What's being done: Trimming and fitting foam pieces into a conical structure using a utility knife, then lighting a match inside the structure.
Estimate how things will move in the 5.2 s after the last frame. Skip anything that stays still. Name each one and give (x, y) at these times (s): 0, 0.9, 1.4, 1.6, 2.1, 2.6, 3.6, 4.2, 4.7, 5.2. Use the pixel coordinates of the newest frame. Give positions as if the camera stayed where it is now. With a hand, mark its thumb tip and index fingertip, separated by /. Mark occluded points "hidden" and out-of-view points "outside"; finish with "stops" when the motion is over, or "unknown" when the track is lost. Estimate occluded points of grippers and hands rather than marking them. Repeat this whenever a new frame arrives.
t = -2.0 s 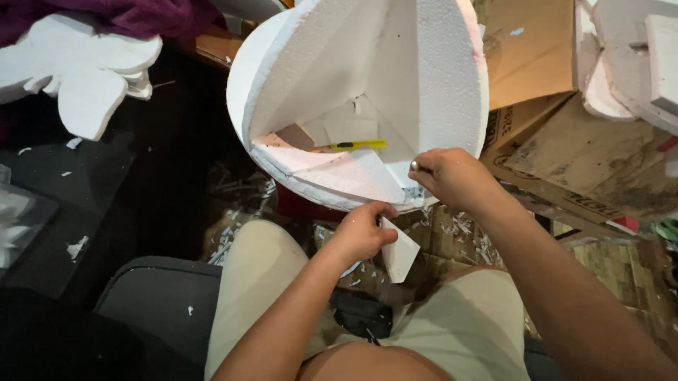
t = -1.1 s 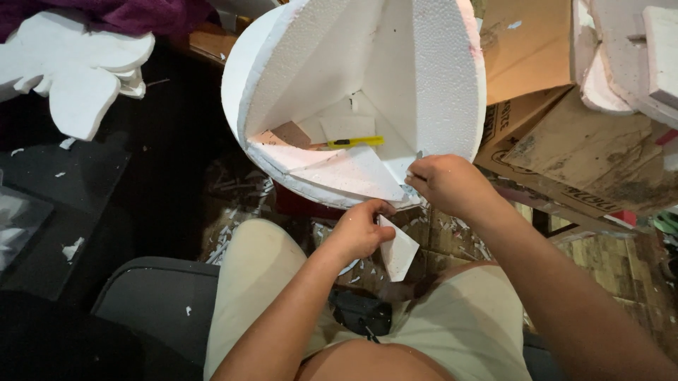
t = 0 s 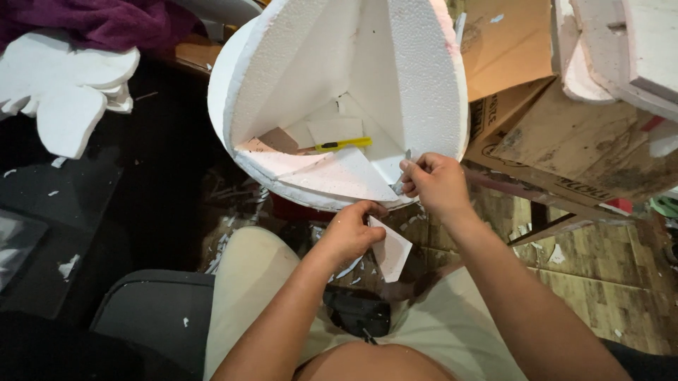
small tapered foam piece: (391, 251) (390, 164) (386, 168) (389, 169) (393, 173) (393, 177) (402, 178) stops
thin translucent glue stick: (402, 178) (431, 231) (405, 270) (409, 267) (413, 238) (405, 232) (398, 220) (399, 227) hidden hidden
left hand: (383, 236)/(384, 216) (367, 153)/(372, 142) (369, 150)/(373, 142) (373, 153)/(376, 144) (378, 157)/(380, 149) (378, 162)/(380, 154) (393, 180)/(390, 154) (404, 203)/(406, 171) (409, 203)/(404, 178) (412, 205)/(407, 165)
right hand: (404, 163)/(406, 176) (453, 240)/(449, 232) (415, 256)/(411, 261) (415, 249)/(411, 254) (416, 219)/(412, 219) (413, 209)/(407, 215) (403, 197)/(410, 217) (405, 208)/(409, 222) (399, 206)/(400, 220) (400, 205)/(401, 218)

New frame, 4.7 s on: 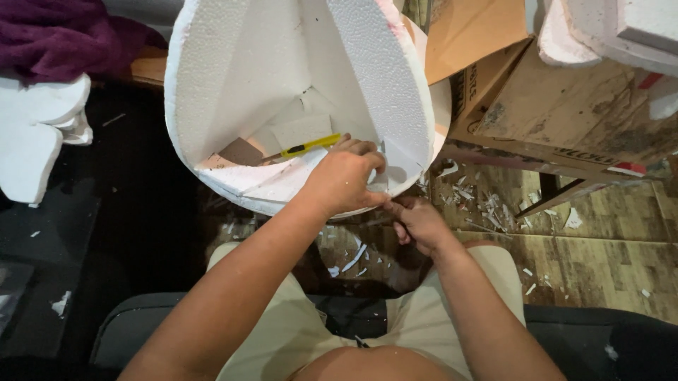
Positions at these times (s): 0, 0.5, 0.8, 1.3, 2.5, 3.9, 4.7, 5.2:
small tapered foam piece: (381, 180) (379, 177) (381, 175) (359, 164) stops
thin translucent glue stick: hidden hidden hidden hidden (387, 224) (341, 244) (349, 265) (332, 257)
yellow utility knife: (303, 147) (303, 147) (303, 147) (303, 147) (303, 147) (303, 147) (279, 122) (369, 134)
left hand: (387, 199)/(379, 173) (390, 202)/(381, 159) (393, 195)/(381, 151) (397, 189)/(380, 136) (370, 210)/(369, 184) (340, 247)/(344, 245) (346, 257)/(349, 256) (324, 245)/(327, 246)
right hand: (382, 200)/(387, 214) (383, 199)/(388, 212) (382, 201)/(386, 210) (385, 204)/(389, 214) (378, 190)/(390, 212) (326, 170)/(327, 167) (309, 128)/(309, 127) (372, 126)/(368, 117)

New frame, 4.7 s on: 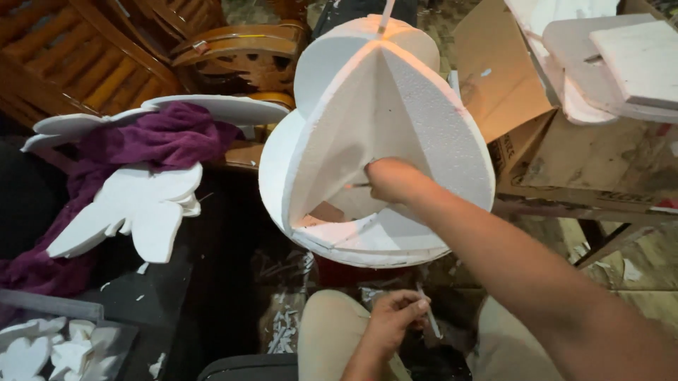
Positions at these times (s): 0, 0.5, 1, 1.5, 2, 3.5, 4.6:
thin translucent glue stick: (428, 311) (415, 301) (395, 171) (404, 174) stops
yellow utility knife: (363, 185) (446, 186) (467, 201) (464, 201) (456, 207) (450, 226) (451, 219)
square white foam piece: (378, 193) (378, 193) hidden hidden hidden hidden (405, 214)
left hand: (427, 302)/(428, 302) (408, 288)/(409, 291) (373, 172)/(362, 177) (383, 196)/(365, 192) (383, 189)/(367, 191) (343, 186)/(336, 184) (408, 234)/(386, 190)
right hand: (383, 190)/(381, 189) (445, 181)/(437, 176) (474, 209)/(462, 202) (472, 207)/(460, 201) (463, 215)/(452, 209) (451, 244)/(442, 237) (455, 228)/(444, 212)

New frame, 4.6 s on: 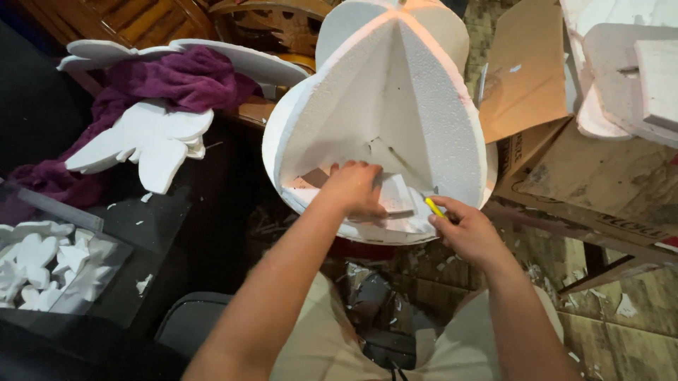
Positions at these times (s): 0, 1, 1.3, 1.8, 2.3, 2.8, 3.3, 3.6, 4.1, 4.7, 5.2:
yellow utility knife: (433, 207) (496, 161) (495, 164) (461, 188) (395, 174) (478, 235) (464, 245) (470, 245) (448, 255) (390, 262) (483, 244)
square white foam piece: (392, 196) (443, 162) (441, 169) (415, 186) (382, 161) (396, 165) (383, 136) (376, 138) (365, 141) stops
left hand: (390, 215)/(380, 169) (403, 260)/(386, 204) (380, 250)/(386, 206) (376, 240)/(389, 208) (367, 245)/(366, 203) (394, 191)/(383, 152) (368, 146)/(367, 133) (362, 137)/(361, 123) (329, 211)/(331, 230) (317, 188)/(317, 204) (380, 223)/(380, 232)
right hand: (436, 218)/(429, 201) (472, 164)/(472, 164) (471, 169)/(471, 172) (442, 192)/(441, 187) (384, 180)/(385, 180) (465, 241)/(463, 234) (460, 254)/(455, 245) (473, 249)/(462, 244) (453, 258)/(451, 249) (392, 270)/(384, 267) (484, 245)/(480, 242)

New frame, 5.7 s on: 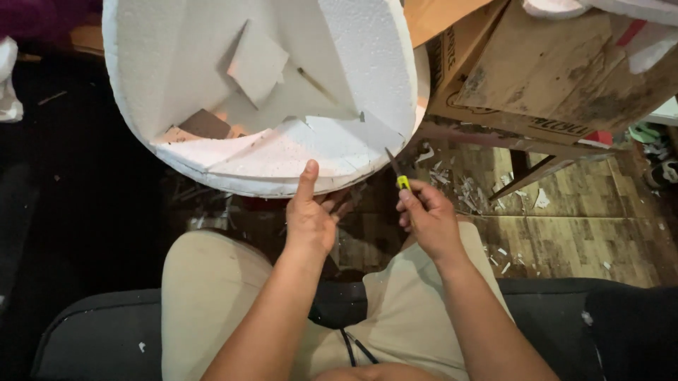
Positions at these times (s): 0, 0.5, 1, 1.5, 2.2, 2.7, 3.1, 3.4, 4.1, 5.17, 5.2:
large white foam conical structure: (265, 64) (266, 70) (264, 71) (262, 74) stops
yellow utility knife: (404, 185) (406, 184) (420, 172) (421, 175) (410, 164) (407, 165) (408, 171) (404, 164) (402, 164) (397, 172) (396, 170)
left hand: (313, 159)/(319, 171) (298, 158)/(300, 170) (298, 158)/(305, 171) stops
right hand: (405, 192)/(403, 184) (413, 185)/(410, 174) (426, 176)/(423, 162) (429, 177)/(425, 164) (416, 163)/(415, 148) (414, 165)/(412, 154) (413, 172)/(411, 161) (409, 165)/(408, 155) (408, 165)/(405, 155) (403, 174)/(400, 162) (402, 173)/(400, 162)

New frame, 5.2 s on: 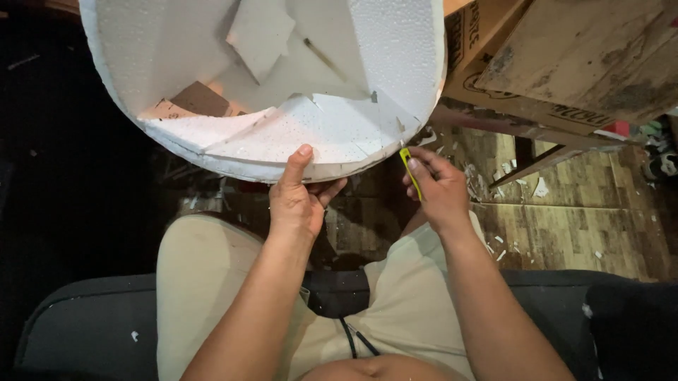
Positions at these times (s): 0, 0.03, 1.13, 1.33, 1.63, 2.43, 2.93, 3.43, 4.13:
yellow utility knife: (407, 160) (406, 158) (400, 168) (395, 160) (393, 170) (390, 169) (390, 170) (387, 174) (382, 170)
right hand: (413, 162)/(411, 149) (413, 161)/(410, 148) (406, 170)/(404, 160) (401, 163)/(398, 153) (399, 173)/(397, 163) (396, 173)/(393, 163) (395, 175)/(394, 163) (392, 177)/(390, 166) (385, 176)/(384, 165)

